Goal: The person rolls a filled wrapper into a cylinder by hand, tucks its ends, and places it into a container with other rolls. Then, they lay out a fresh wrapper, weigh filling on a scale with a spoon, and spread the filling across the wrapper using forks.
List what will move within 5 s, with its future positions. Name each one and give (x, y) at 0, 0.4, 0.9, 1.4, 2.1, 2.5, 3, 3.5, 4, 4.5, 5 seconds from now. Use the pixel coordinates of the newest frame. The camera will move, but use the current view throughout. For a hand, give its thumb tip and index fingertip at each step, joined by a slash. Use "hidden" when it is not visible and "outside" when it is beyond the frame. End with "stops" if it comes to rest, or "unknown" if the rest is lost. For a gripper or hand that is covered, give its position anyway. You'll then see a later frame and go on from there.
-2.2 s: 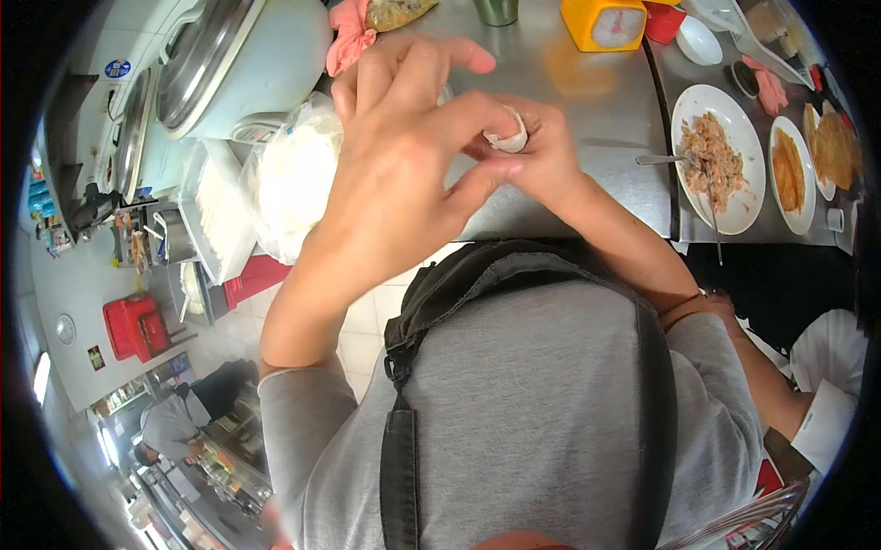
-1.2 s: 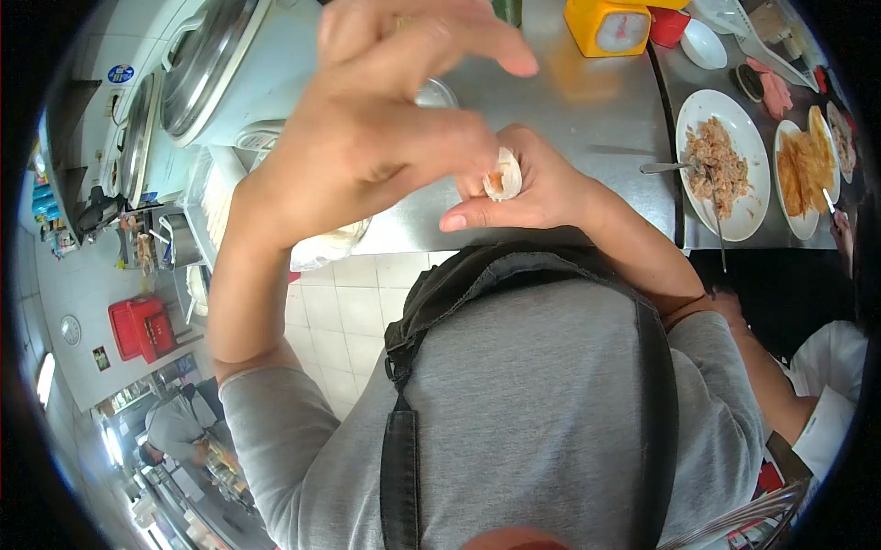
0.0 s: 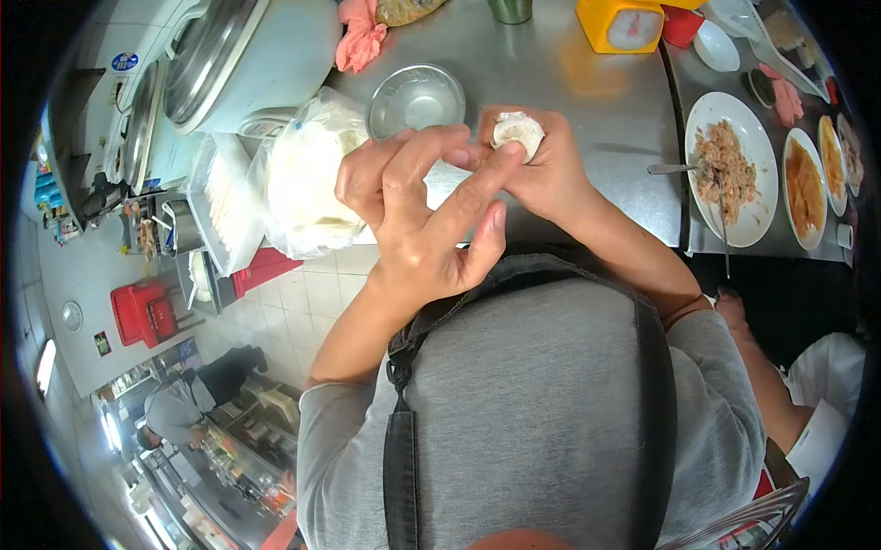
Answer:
filled spring roll: (518, 133) (519, 154) (542, 171) (534, 198) (519, 210) (522, 190) (527, 151) (443, 148) (493, 131) (486, 138) (486, 134)
left hand: (491, 195)/(510, 150) (492, 171)/(500, 153) (501, 178)/(517, 170) (506, 192)/(515, 184) (494, 197)/(512, 198) (482, 203)/(502, 199) (436, 158)/(429, 79) (361, 135)/(420, 54) (424, 154)/(420, 93) (461, 158)/(453, 126) (460, 150)/(455, 132)
right hand: (449, 156)/(490, 158) (449, 165)/(479, 166) (474, 176)/(492, 162) (474, 210)/(487, 190) (467, 248)/(473, 216) (462, 227)/(465, 203) (463, 187)/(507, 181) (606, 214)/(478, 130) (443, 169)/(447, 151) (426, 170)/(428, 142) (431, 152)/(443, 132)

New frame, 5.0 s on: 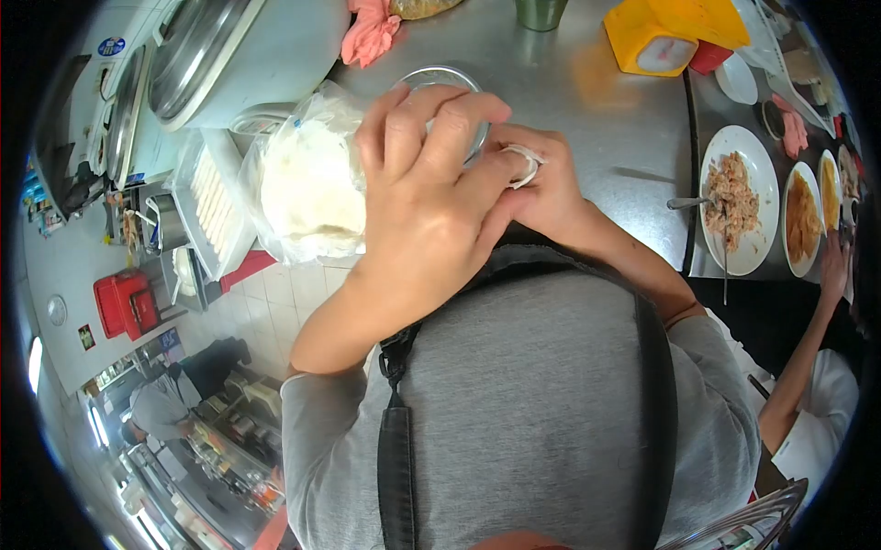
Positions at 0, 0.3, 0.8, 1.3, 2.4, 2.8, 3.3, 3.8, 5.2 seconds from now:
filled spring roll: (524, 165) (519, 171) (513, 203) (508, 194) (515, 156) (519, 166) (526, 181) (514, 208) (571, 166)
left hand: (506, 189)/(507, 173) (493, 194)/(490, 176) (465, 206)/(483, 195) (473, 218)/(466, 186) (475, 201)/(499, 166) (489, 184)/(485, 164) (486, 191)/(499, 179) (489, 199)/(502, 184) (521, 189)/(511, 95)
right hand: (463, 179)/(478, 158) (463, 184)/(480, 157) (446, 231)/(447, 196) (458, 236)/(454, 195) (456, 171)/(478, 157) (460, 178)/(481, 163) (465, 187)/(480, 170) (467, 222)/(472, 196) (549, 166)/(579, 170)

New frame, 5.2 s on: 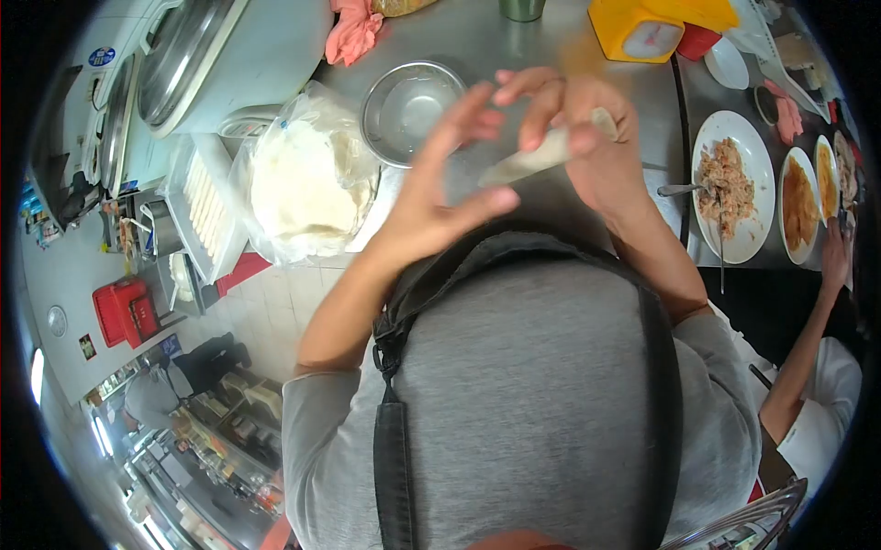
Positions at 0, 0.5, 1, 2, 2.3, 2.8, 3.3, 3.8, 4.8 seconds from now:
filled spring roll: (548, 151) (518, 186) (517, 167) (533, 185) (526, 183) (536, 201) (459, 222) (143, 196) (202, 166)
left hand: (502, 179)/(486, 83) (480, 211)/(491, 175) (504, 195)/(500, 141) (531, 195)/(554, 163) (535, 196)/(552, 170) (552, 222)/(563, 175) (489, 247)/(482, 176) (149, 199)/(141, 173) (200, 180)/(200, 160)
right hand: (524, 152)/(557, 155) (548, 215)/(560, 183) (562, 172)/(553, 126) (569, 184)/(567, 172) (570, 185)/(565, 173) (587, 214)/(586, 196) (588, 201)/(596, 137) (445, 203)/(451, 186) (459, 189)/(472, 180)

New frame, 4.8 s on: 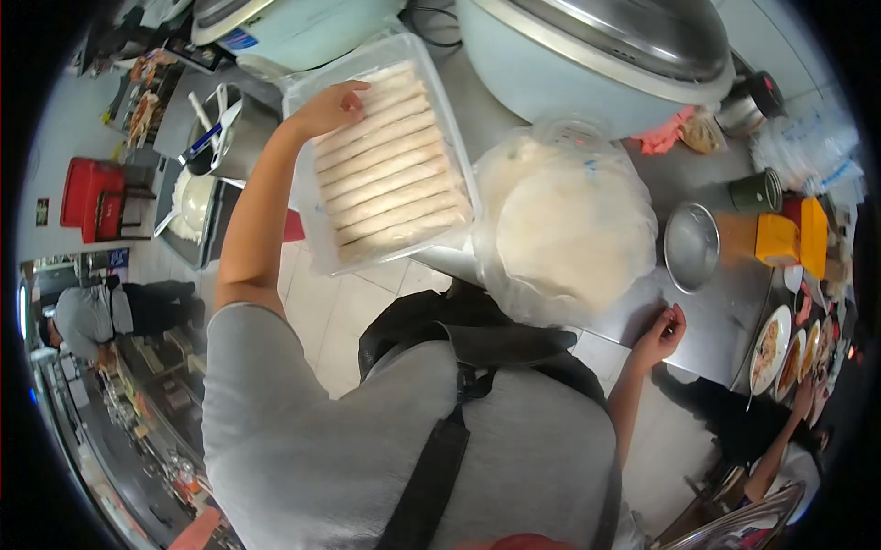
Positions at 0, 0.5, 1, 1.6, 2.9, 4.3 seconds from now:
round white wrapper sheet: hidden (573, 234) (591, 231) (700, 335) (708, 316) (705, 325)
left hand: (363, 113)/(373, 86) (471, 144)/(483, 117) (554, 241)/(568, 168) (681, 352)/(707, 346) (678, 316)/(692, 289) (696, 333)/(711, 299)
right hand: (668, 308)/(672, 303) (621, 291)/(634, 275) (630, 252)/(638, 236) (717, 344)/(715, 327) (694, 329)/(717, 309) (701, 348)/(724, 314)

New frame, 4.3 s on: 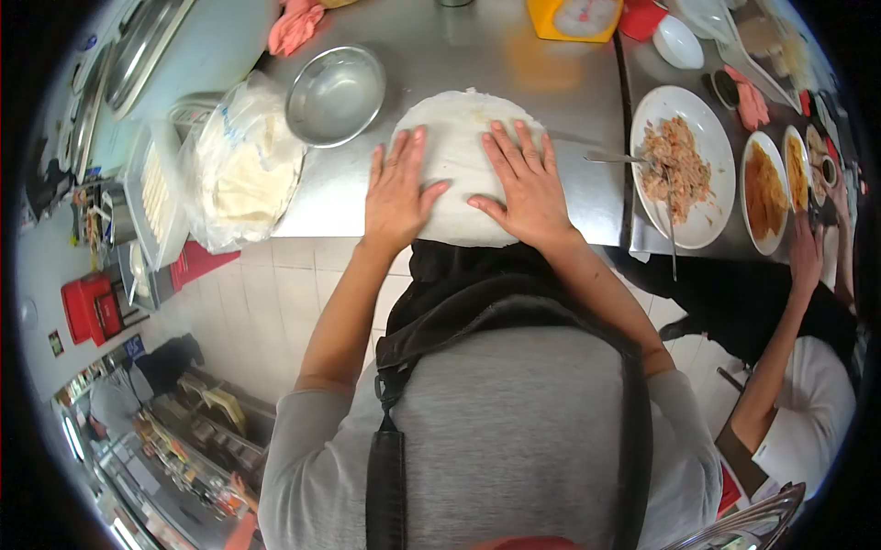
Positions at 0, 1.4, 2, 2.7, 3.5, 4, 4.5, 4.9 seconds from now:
round white wrapper sheet: (465, 165) (493, 186) stops
metal spoon: (622, 158) (655, 138) (671, 174) (673, 178) (664, 147) (651, 147) (648, 151) (635, 175)
metal fork: (672, 227) (697, 244) (702, 229) (703, 238) (686, 232) (679, 243) stops
left hand: (445, 181)/(420, 127) (614, 132)/(646, 130) (636, 155)/(660, 164) (629, 162)/(666, 166) (633, 130)/(658, 138) (616, 128)/(627, 130) (633, 133)/(635, 134) (632, 161)/(632, 164)
right hand: (471, 198)/(488, 133) (685, 276)/(676, 269) (690, 266)/(702, 242) (693, 273)/(703, 249) (687, 265)/(690, 242) (687, 273)/(685, 254) (680, 264)/(678, 246) (683, 273)/(682, 253)

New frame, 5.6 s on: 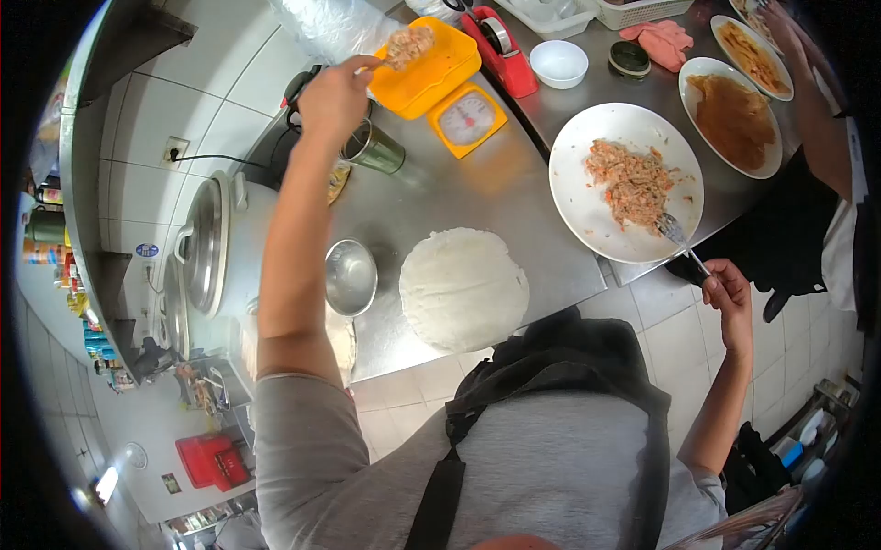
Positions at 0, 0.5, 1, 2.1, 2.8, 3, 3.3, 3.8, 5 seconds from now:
metal spoon: (381, 63) (393, 65) (387, 72) (580, 193) (561, 178) (579, 220) (565, 221) (399, 67) (383, 63)
metal fork: (691, 253) (690, 225) (668, 225) (665, 228) (648, 249) (641, 249) (675, 238) (700, 224) (699, 215)
left hand: (366, 71)/(373, 58) (374, 88)/(380, 72) (366, 100)/(371, 84) (540, 202)/(567, 194) (532, 181)/(549, 174) (555, 212)/(562, 207) (533, 212)/(542, 212) (381, 97)/(385, 80) (367, 100)/(368, 81)
right hand: (708, 274)/(702, 268) (698, 253)/(694, 243) (680, 254)/(675, 241) (687, 251)/(684, 240) (678, 276)/(675, 263) (669, 269)/(666, 259) (698, 266)/(693, 258) (708, 255)/(705, 243) (711, 247)/(707, 234)

